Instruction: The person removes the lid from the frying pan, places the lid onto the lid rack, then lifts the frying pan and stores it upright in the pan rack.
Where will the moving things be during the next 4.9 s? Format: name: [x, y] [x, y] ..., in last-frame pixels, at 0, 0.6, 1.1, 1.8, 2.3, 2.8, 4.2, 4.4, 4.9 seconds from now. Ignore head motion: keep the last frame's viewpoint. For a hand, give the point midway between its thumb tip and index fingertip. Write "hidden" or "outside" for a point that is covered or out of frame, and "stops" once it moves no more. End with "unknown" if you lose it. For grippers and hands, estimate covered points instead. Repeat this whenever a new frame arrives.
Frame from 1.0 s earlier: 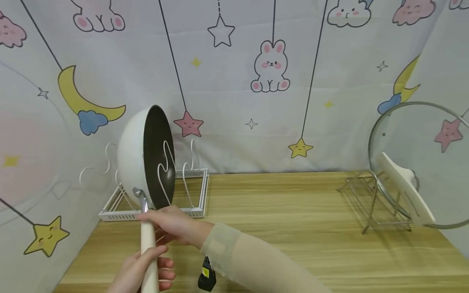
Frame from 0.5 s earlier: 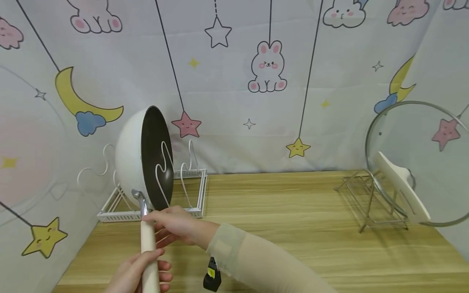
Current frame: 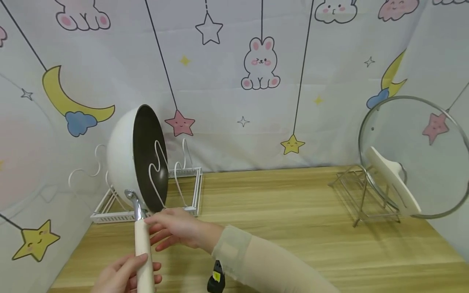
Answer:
left hand: [147, 252] [142, 248] [139, 245] [136, 239] [139, 235] [147, 233] [176, 226] [180, 226] [190, 218]
right hand: [143, 220] [147, 224] [149, 223] [157, 220] [163, 217] [172, 211] [203, 200] [209, 199] [222, 195]

